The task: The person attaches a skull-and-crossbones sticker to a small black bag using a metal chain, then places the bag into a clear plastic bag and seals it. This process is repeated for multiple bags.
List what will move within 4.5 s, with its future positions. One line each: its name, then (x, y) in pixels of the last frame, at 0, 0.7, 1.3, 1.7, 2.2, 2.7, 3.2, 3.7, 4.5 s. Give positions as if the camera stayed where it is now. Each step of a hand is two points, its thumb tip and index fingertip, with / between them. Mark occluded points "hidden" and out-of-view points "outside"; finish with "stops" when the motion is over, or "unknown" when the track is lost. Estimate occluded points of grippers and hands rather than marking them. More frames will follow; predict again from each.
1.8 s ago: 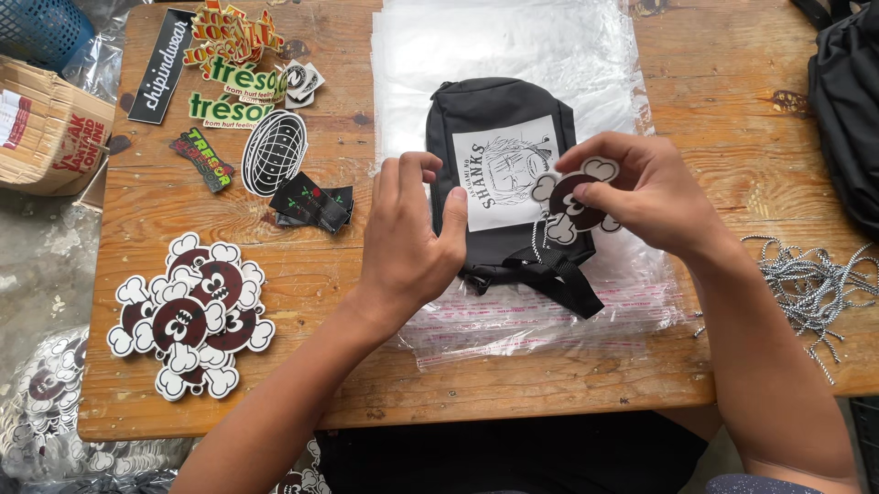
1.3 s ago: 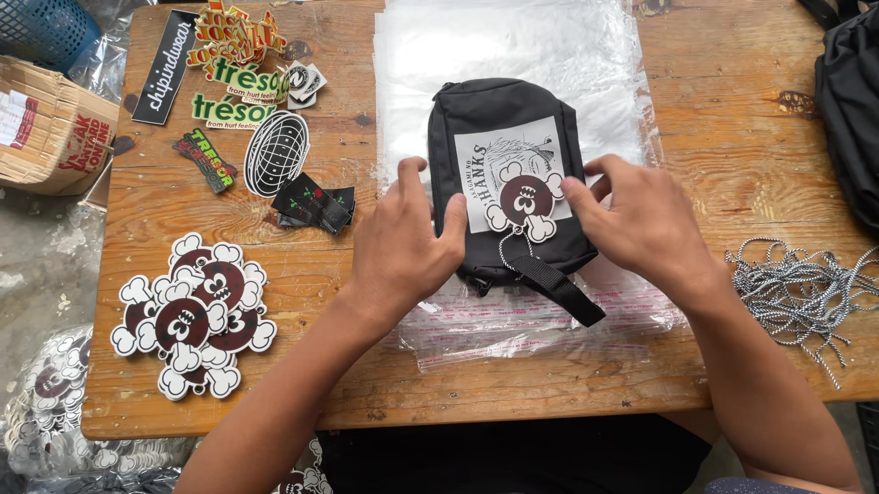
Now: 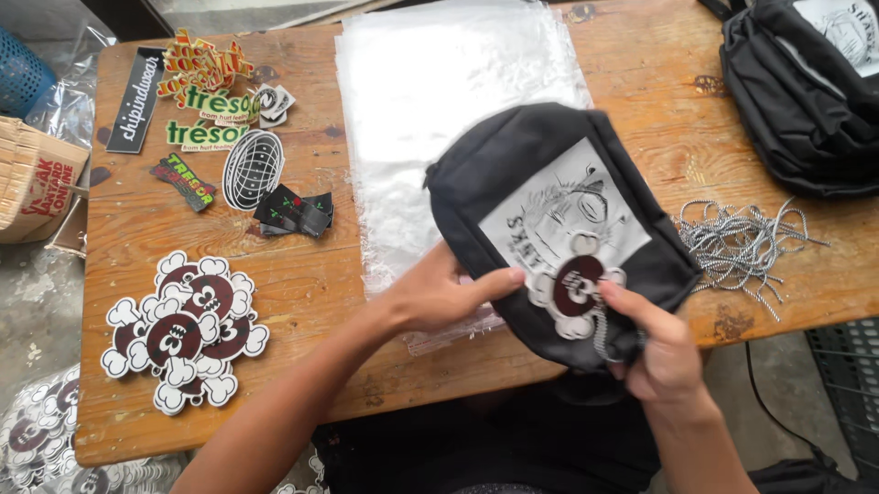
black pouch with white Shanks print: (560, 233) (648, 281) (648, 333) (615, 282) (545, 216) (540, 199) (528, 169) (530, 144) (533, 138)
skull-and-crossbones tag on chain: (578, 291) (659, 313) (698, 366) (619, 303) (542, 243) (529, 239) (524, 205) (520, 191) (519, 179)
clear plastic bag: (460, 158) (481, 174) (493, 169) (503, 162) (490, 146) (487, 142) (486, 135) (492, 133) (501, 133)
left hand: (524, 275)/(531, 238) (469, 270)/(459, 254) (485, 218)/(476, 231) (506, 229)/(498, 235) (521, 241)/(515, 247) (490, 213)/(487, 215) (502, 224)/(491, 221) (519, 241)/(514, 239) (525, 250)/(523, 246)
right hand: (604, 285)/(595, 297) (689, 301)/(723, 242) (710, 338)/(710, 283) (653, 296)/(661, 260) (576, 227)/(578, 218) (565, 222)/(574, 201) (555, 193)/(559, 175) (549, 186)/(555, 168) (551, 174)/(558, 161)

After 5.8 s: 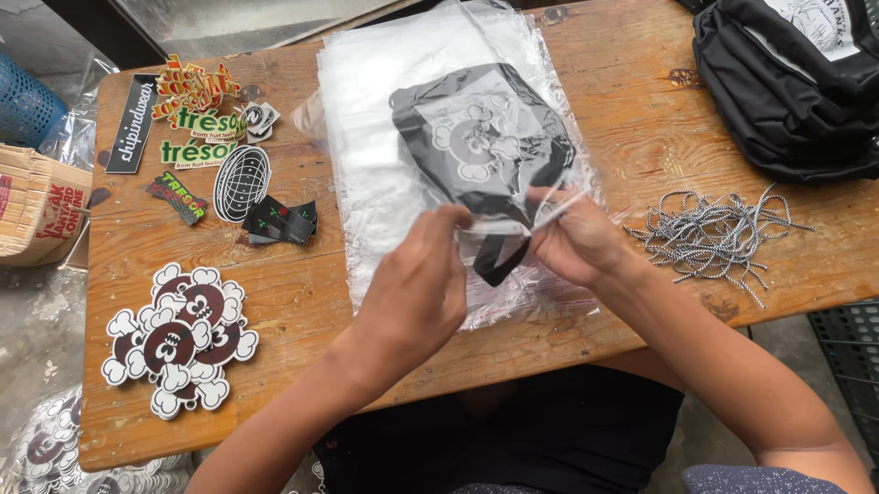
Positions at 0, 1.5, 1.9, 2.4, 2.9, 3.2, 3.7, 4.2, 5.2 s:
black pouch with white Shanks print: (483, 144) (528, 170) (496, 165) (489, 156) (491, 158) (511, 153) (481, 147) (487, 169) (514, 164)
skull-and-crossbones tag on chain: (474, 143) (501, 191) stops
clear plastic bag: (460, 144) (486, 197) (481, 190) (469, 183) (468, 187) (467, 182) (457, 176) (463, 187) (478, 176)
black sticker with cherry print: (282, 220) (282, 220) (282, 220) (282, 220) (282, 220) (282, 220) (275, 225) (388, 164) (547, 253)
left hand: (444, 255)/(468, 220) (463, 291)/(439, 271) (490, 194)/(456, 135) (487, 195)/(454, 135) (483, 196)/(451, 134) (482, 201)/(461, 142) (425, 197)/(415, 157) (476, 190)/(458, 149) (534, 251)/(518, 258)
right hand: (521, 188)/(511, 172) (629, 266)/(631, 266) (481, 171)/(513, 111) (474, 176)/(506, 119) (471, 176)/(505, 121) (388, 172)/(395, 138) (276, 223)/(264, 200) (420, 139)/(411, 124) (544, 325)/(542, 265)

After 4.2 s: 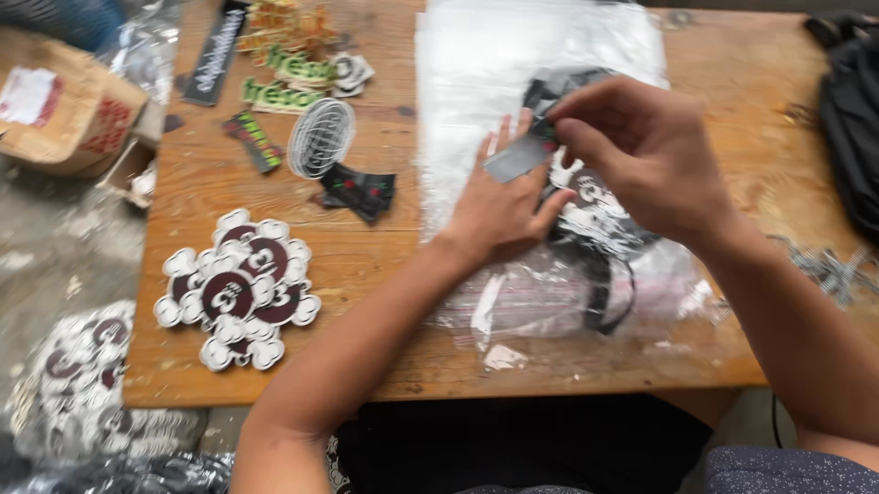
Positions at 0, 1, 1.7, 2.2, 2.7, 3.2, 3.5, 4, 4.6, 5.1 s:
black pouch with white Shanks print: (584, 172) (648, 184) stops
clear plastic bag: (556, 185) (616, 183) (596, 175) (596, 175) (600, 189) (585, 208) (601, 216) (581, 210) (587, 216) (587, 217)
black sticker with cherry print: (522, 152) (682, 281) (682, 190) (651, 169) (663, 195) stops
left hand: (573, 192)/(555, 144) (654, 274)/(637, 278) (642, 287)/(646, 286) (648, 291)/(642, 287) (564, 324)/(604, 291) (470, 349)/(474, 320) (525, 377)/(531, 316) (556, 338)/(594, 287) (435, 358)/(501, 323) (454, 360)/(483, 338)
right hand: (559, 131)/(552, 113) (635, 349)/(651, 289) (610, 231)/(657, 179) (586, 247)/(618, 183) (688, 329)/(738, 357) (710, 344)/(715, 334) (722, 333)/(725, 300) (631, 331)/(602, 292) (693, 342)/(695, 326) (712, 344)/(700, 335)

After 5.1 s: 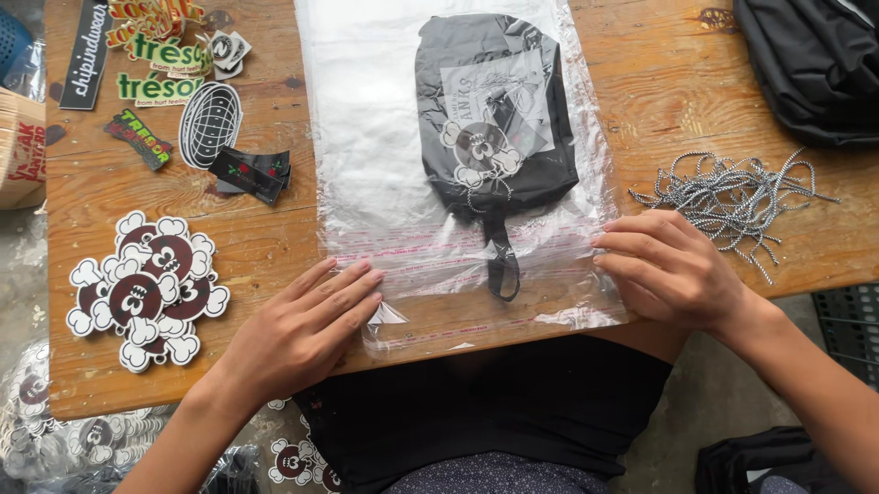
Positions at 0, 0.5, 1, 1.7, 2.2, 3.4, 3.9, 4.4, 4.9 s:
skull-and-crossbones tag on chain: (481, 148) (481, 148) (481, 148) (481, 148) (481, 148) (481, 148) (472, 155) (467, 151) (466, 160)
clear plastic bag: (460, 158) (457, 153) (455, 151) (455, 148) (455, 148) (454, 146) (452, 118) (446, 96) (444, 99)
left hand: (352, 324)/(380, 299) (351, 314)/(371, 299) (346, 308)/(376, 293) (360, 322)/(346, 317) (370, 332)/(367, 330) (325, 310)/(369, 293) (327, 236)/(338, 233) (297, 212)/(325, 204) (272, 206)/(293, 194)
right hand: (613, 270)/(600, 263) (595, 269)/(550, 250) (612, 243)/(561, 218) (630, 260)/(558, 244) (620, 278)/(555, 247) (631, 256)/(578, 238) (622, 189)/(577, 195) (617, 140)/(574, 181) (633, 150)/(586, 188)

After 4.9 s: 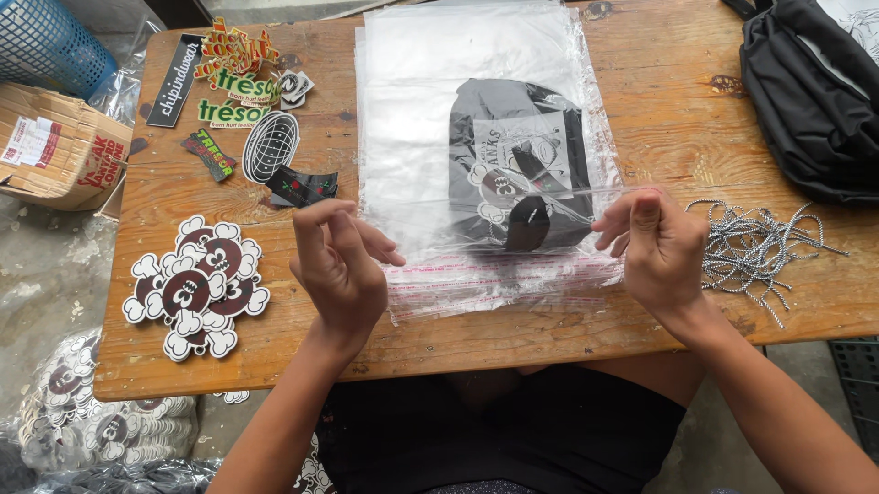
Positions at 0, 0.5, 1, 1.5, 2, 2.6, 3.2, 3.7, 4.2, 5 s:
black pouch with white Shanks print: (519, 165) (523, 170) (518, 173) (518, 174) (517, 173) (524, 172) (541, 310) outside outside outside
clear plastic bag: (488, 140) (488, 143) (486, 144) (486, 147) (484, 145) (484, 152) (565, 273) outside outside outside
left hand: (335, 217)/(353, 209) (342, 187)/(356, 188) (369, 198)/(366, 202) (381, 199)/(366, 191) (444, 283)/(490, 225) (472, 241)/(507, 187) (394, 373)/(396, 304) outside outside outside
right hand: (651, 193)/(607, 225) (621, 167)/(607, 215) (592, 172)/(604, 210) (582, 182)/(602, 214) (583, 181)/(602, 214) (521, 247)/(534, 206) (660, 315)/(615, 271) outside (227, 490)/(231, 478) (249, 476)/(264, 444)

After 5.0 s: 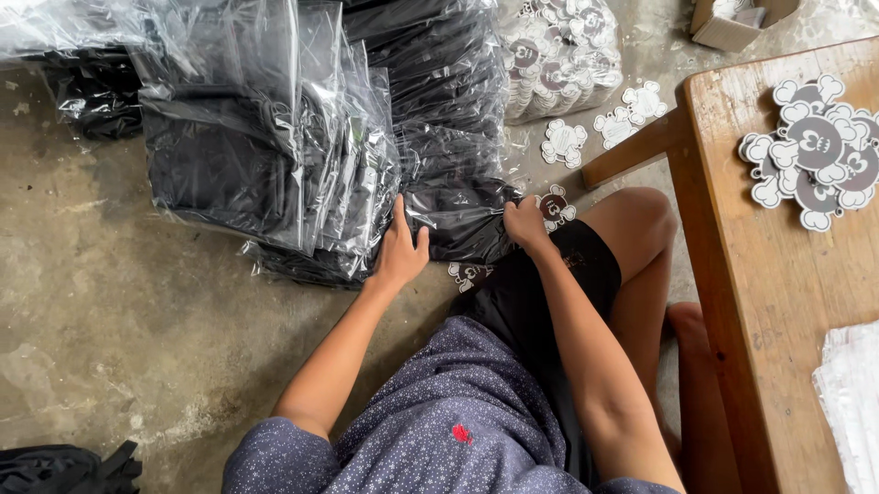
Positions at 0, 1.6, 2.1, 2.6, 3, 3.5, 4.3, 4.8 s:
right hand: (508, 204)/(522, 203) outside outside outside outside outside outside outside

